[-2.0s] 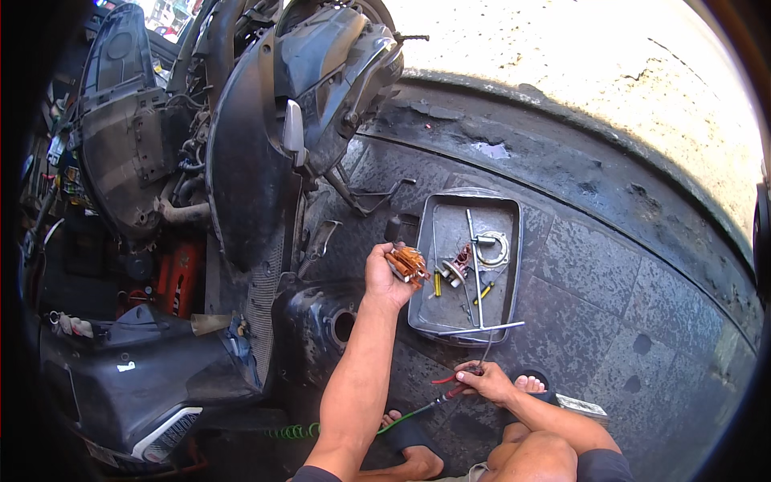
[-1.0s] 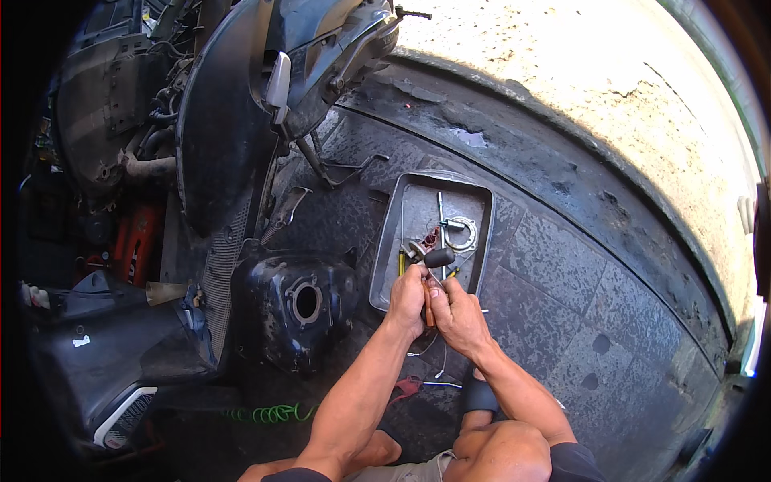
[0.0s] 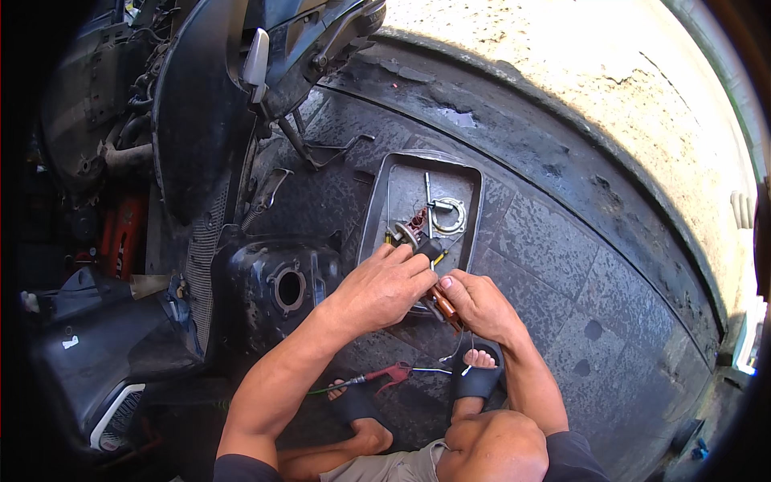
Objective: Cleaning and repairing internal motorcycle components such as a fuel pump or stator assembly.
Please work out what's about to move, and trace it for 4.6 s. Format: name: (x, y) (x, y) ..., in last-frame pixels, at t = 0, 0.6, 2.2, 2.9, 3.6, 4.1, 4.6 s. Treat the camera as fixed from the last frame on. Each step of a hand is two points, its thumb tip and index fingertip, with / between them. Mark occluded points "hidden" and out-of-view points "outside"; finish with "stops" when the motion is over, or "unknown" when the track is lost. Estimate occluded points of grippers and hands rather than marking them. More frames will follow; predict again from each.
orange fuel pump assembly: (443, 302) (452, 302) (349, 252) (335, 229) (299, 211) (322, 202) (317, 201)
red air blow gun with green coiled hose: (394, 374) (394, 374) (378, 377) (456, 304) (597, 237) (472, 283) (393, 272)
left hand: (417, 291)/(427, 280) (429, 289)/(435, 278) (343, 235)/(362, 232) (329, 209)/(352, 206) (296, 189)/(339, 175) (309, 188)/(328, 180) (308, 185)/(331, 177)
right hand: (444, 276)/(446, 297) (461, 276)/(448, 292) (375, 386)/(375, 365) (423, 336)/(430, 328) (578, 255)/(589, 249) (460, 298)/(457, 269) (388, 293)/(403, 293)

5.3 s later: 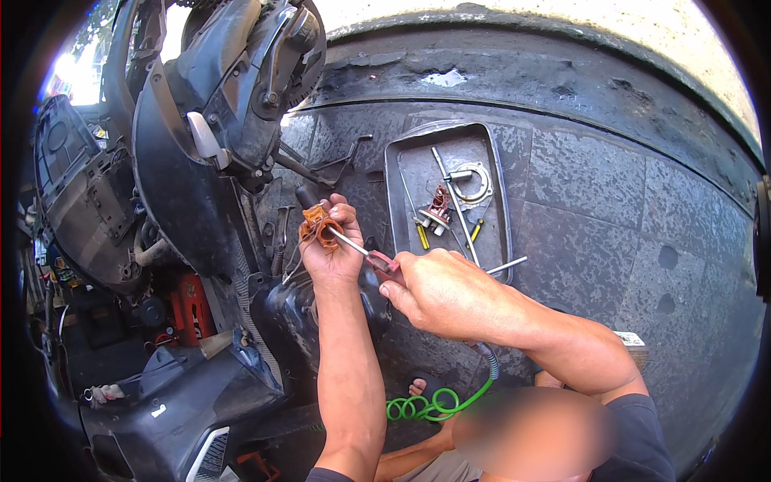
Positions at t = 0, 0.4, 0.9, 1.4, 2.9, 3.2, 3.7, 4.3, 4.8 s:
orange fuel pump assembly: (320, 227) (332, 215) (375, 207) (351, 186) (350, 197) (352, 202) (353, 214) (356, 213) (351, 195)
red air blow gun with green coiled hose: (387, 268) (401, 259) (450, 260) (409, 224) (408, 238) (391, 235) (382, 235) (384, 236) (405, 249)
left hand: (305, 211)/(326, 199) (306, 207)/(318, 197) (339, 196)/(344, 190) (322, 177)/(325, 174) (318, 184)/(322, 186) (316, 184)/(326, 184) (305, 195)/(333, 185) (315, 190)/(337, 180) (326, 194)/(336, 190)
right hand: (391, 289)/(410, 282) (401, 276)/(409, 270) (442, 263)/(442, 272) (402, 230)/(410, 241) (406, 252)/(426, 254) (391, 247)/(414, 250) (385, 248)/(408, 250) (386, 249)/(409, 251) (409, 261)/(427, 262)

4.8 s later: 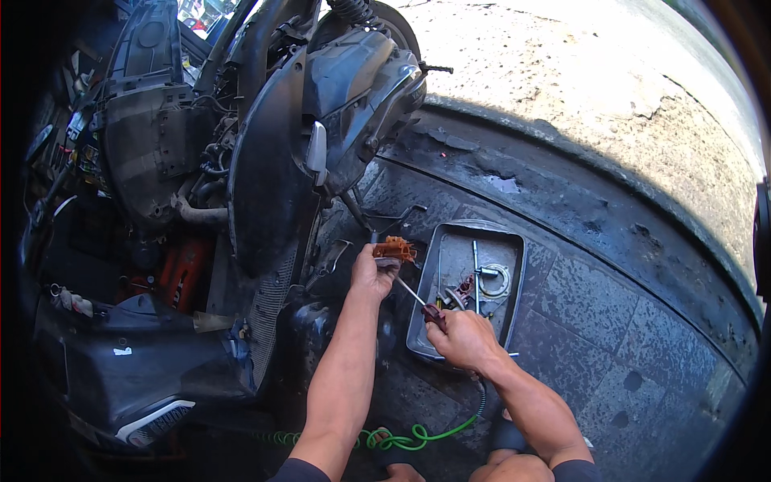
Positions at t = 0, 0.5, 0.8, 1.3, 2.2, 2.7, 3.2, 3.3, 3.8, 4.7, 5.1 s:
orange fuel pump assembly: (394, 252) (381, 250) (380, 256) (397, 266) (430, 260) (397, 251) (426, 293) (437, 316) (481, 329) hidden hidden
red air blow gun with green coiled hose: (434, 316) (438, 311) (436, 311) (443, 327) (471, 299) (452, 343) (467, 360) (486, 364) (504, 352) outside hidden
left hand: (374, 241)/(383, 242) (376, 246)/(389, 245) (379, 247)/(399, 244) (390, 242)/(393, 236) (420, 264)/(423, 239) (380, 245)/(395, 242) (413, 271)/(416, 279) (431, 291)/(424, 297) (463, 328)/(444, 314) (144, 479)/(150, 472) outside
right hand: (434, 326)/(445, 332) (434, 323)/(446, 331) (436, 319)/(448, 328) (445, 338)/(457, 345) (466, 311)/(475, 321) (457, 344)/(468, 351) (461, 368)/(465, 369) (480, 366)/(476, 366) (502, 354)/(497, 343) unknown

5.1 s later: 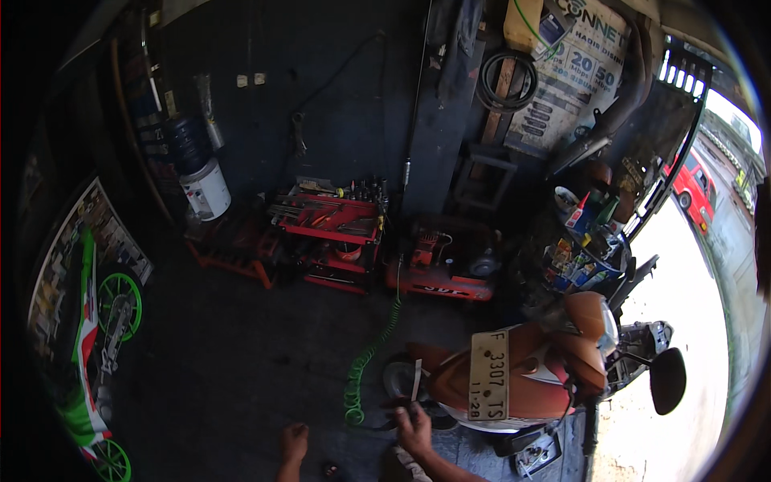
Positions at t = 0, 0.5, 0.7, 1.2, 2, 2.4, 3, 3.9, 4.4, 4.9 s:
red air blow gun with green coiled hose: (410, 407) (473, 308) (478, 314) (464, 228) (437, 121) (438, 123) hidden hidden hidden hidden
left hand: (306, 426)/(305, 426) (387, 276)/(381, 278) (399, 272)/(392, 272) (406, 269)/(391, 273) (304, 291)/(292, 300) (322, 286)/(315, 296) (356, 296)/(351, 292) (452, 426)/(439, 426) (465, 429)/(458, 433) (534, 453)/(533, 454)
right hand: (398, 408)/(395, 400) (481, 306)/(475, 306) (469, 313)/(469, 314) unknown

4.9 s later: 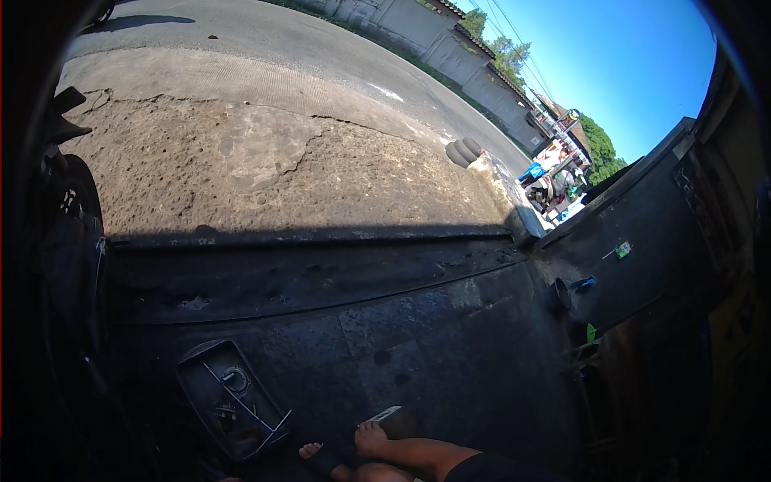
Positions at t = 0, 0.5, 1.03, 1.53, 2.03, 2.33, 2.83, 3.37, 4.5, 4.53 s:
left hand: outside/(240, 481) outside outside outside unknown
right hand: (360, 446)/(363, 433) (320, 430)/(316, 421) (251, 366)/(244, 365) (255, 356)/(266, 356) outside unknown

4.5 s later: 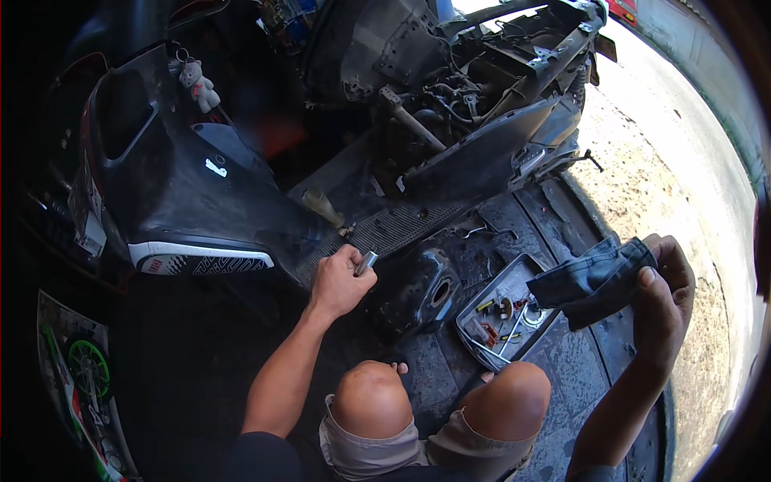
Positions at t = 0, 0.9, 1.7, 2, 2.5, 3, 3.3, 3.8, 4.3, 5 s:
blue denim rag: (593, 282) (536, 315) (418, 386) (471, 382) (444, 371) (427, 355) (419, 340) (445, 356) (432, 355) (486, 327)
small silver metal cylinder: (366, 263) (366, 227) (357, 229) (357, 229) (357, 229) (357, 229) (357, 229) (357, 229) (346, 232) (440, 316)
left hand: (367, 270)/(356, 265) (367, 235)/(355, 229) (445, 364)/(476, 333) (484, 347)/(517, 338) (419, 334)/(448, 313) (421, 348)/(435, 353) (401, 336)/(430, 327) (397, 303)/(391, 293) (349, 233)/(342, 224) (440, 307)/(434, 303)
right hand: (646, 267)/(642, 261) (604, 323)/(609, 312) (442, 393)/(449, 377) (499, 340)/(490, 329) (447, 361)/(428, 349) (443, 342)/(418, 350) (424, 357)/(416, 336) (445, 351)/(433, 349) (437, 349)/(413, 365) (498, 321)/(471, 324)

